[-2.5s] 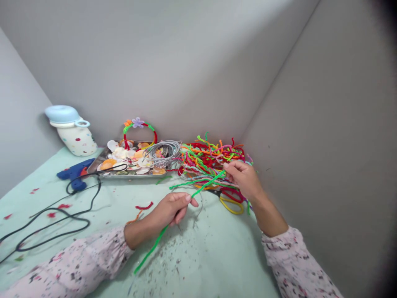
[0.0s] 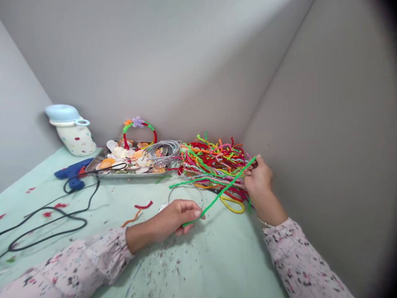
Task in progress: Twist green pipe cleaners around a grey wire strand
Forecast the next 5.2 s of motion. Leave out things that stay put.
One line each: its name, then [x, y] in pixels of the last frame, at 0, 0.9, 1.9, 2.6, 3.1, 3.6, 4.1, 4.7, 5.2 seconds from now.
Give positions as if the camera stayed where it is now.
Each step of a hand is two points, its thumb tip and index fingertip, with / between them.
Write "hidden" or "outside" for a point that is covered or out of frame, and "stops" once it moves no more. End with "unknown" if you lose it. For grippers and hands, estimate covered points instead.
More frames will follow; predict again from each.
long green pipe cleaner: [223, 191] [232, 186] [232, 155] [252, 202] [250, 190] [249, 184] [257, 195] [254, 198] [267, 202]
grey wire ring: [185, 199] [185, 199] [185, 199] [185, 199] [185, 199] [185, 199] [184, 201] [207, 181] [199, 180]
left hand: [202, 213]/[199, 219] [205, 217]/[201, 220] [195, 199]/[197, 200] [190, 197]/[189, 204] [188, 199]/[190, 202] [184, 194]/[188, 195] [194, 223]/[192, 220] [191, 189]/[189, 193] [187, 190]/[188, 191]
right hand: [257, 154]/[257, 162] [266, 153]/[266, 160] [197, 190]/[191, 192] [196, 195]/[194, 196] [196, 194]/[197, 202] [198, 193]/[197, 199] [205, 186]/[203, 191] [219, 181]/[219, 182] [203, 197]/[202, 200]

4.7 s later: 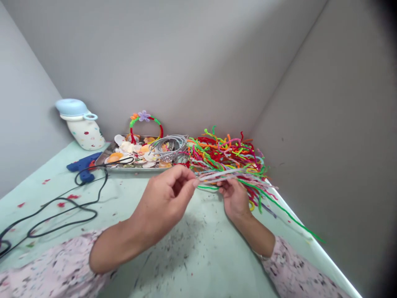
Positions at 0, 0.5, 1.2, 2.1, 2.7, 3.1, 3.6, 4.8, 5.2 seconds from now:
long green pipe cleaner: [267, 195] [283, 200] [249, 219] [264, 220] [274, 210] [279, 198] [280, 191] [272, 164] [272, 153]
grey wire ring: [218, 175] [208, 174] [210, 177] [210, 178] [210, 177] [211, 177] [211, 176] [207, 181] [207, 179]
left hand: [199, 183]/[196, 188] [194, 185]/[195, 186] [197, 195]/[199, 189] [198, 195]/[197, 194] [199, 196]/[198, 197] [201, 198]/[200, 200] [200, 196]/[200, 203] [198, 201]/[196, 206] [197, 204]/[197, 205]
right hand: [228, 177]/[227, 178] [211, 193]/[209, 196] [205, 192]/[202, 191] [202, 193]/[200, 191] [202, 192]/[199, 192] [202, 192]/[198, 192] [201, 192]/[200, 197] [201, 194]/[202, 203] [200, 191]/[202, 201]

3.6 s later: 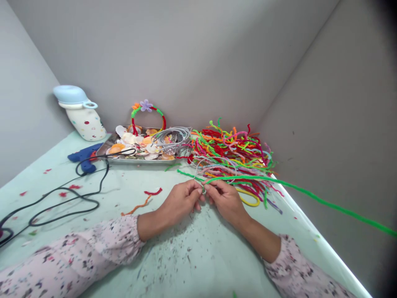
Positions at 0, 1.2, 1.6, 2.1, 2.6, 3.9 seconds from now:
long green pipe cleaner: [292, 186] [285, 158] [285, 146] [286, 159] [286, 146] [240, 134]
left hand: [205, 190]/[205, 196] [203, 194]/[201, 200] [201, 198]/[201, 199] [202, 192]/[201, 196] [202, 191]/[200, 197] [201, 184]/[198, 194]

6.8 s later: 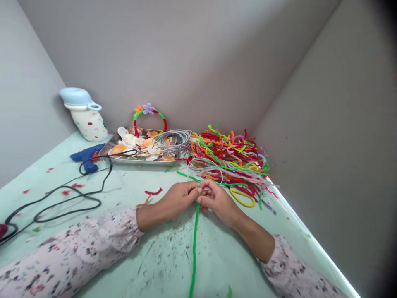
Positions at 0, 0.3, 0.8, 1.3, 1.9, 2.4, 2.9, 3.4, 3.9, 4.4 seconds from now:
long green pipe cleaner: [195, 248] [199, 248] [202, 248] [202, 249] [203, 244] [202, 248] [196, 247] [196, 248] [195, 251] [198, 240]
grey wire ring: [205, 173] [207, 173] [209, 177] [212, 177] [214, 175] [215, 176] [213, 172] [213, 174] [213, 177] [219, 172]
left hand: [201, 189]/[199, 199] [199, 190]/[195, 198] [201, 187]/[195, 197] [201, 187]/[196, 198] [201, 193]/[202, 186] [198, 191]/[198, 189] [197, 187]/[196, 187] [195, 189]/[193, 191] [195, 192]/[194, 193] [206, 185]/[200, 196]
right hand: [197, 198]/[201, 190] [199, 197]/[202, 187] [202, 194]/[202, 186] [203, 192]/[202, 188] [205, 190]/[205, 184] [203, 192]/[202, 185] [210, 187]/[210, 185] [209, 187]/[211, 190] [208, 187]/[212, 192] [213, 187]/[215, 190]

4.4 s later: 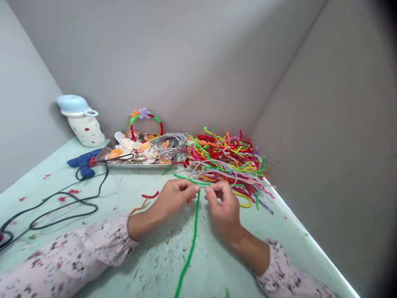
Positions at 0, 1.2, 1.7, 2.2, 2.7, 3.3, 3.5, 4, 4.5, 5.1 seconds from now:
long green pipe cleaner: [194, 243] [193, 236] [192, 238] [192, 238] [195, 227] [212, 170] [221, 166] [229, 167] [230, 173] [231, 186]
grey wire ring: [214, 174] [210, 173] [209, 174] [208, 177] [205, 179] [206, 181] stops
left hand: [201, 187]/[196, 198] [197, 185]/[198, 193] [196, 185]/[196, 192] [195, 185]/[197, 189] [190, 183]/[190, 189] [192, 185]/[192, 190] [193, 186]/[192, 192] [194, 187]/[194, 194] stops
right hand: [208, 189]/[210, 191] [207, 187]/[209, 192] [206, 187]/[207, 192] [206, 185]/[207, 191] [201, 188]/[193, 182] [210, 182]/[205, 172] [208, 182]/[205, 170] [204, 189]/[199, 180] [201, 193]/[199, 194] [201, 192]/[195, 192]

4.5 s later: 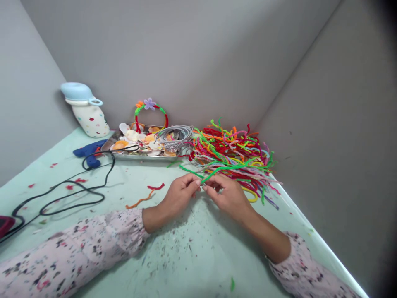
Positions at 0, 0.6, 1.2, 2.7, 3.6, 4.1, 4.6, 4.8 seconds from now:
long green pipe cleaner: [239, 167] [239, 181] [247, 234] [237, 239] [236, 236] [231, 234] [236, 239] [239, 243]
right hand: [207, 187]/[205, 188] [207, 186]/[201, 186] [209, 191]/[197, 184] [207, 191]/[197, 187] [208, 186]/[206, 187] [210, 186]/[208, 187] [205, 191]/[204, 185] [204, 190]/[203, 186]

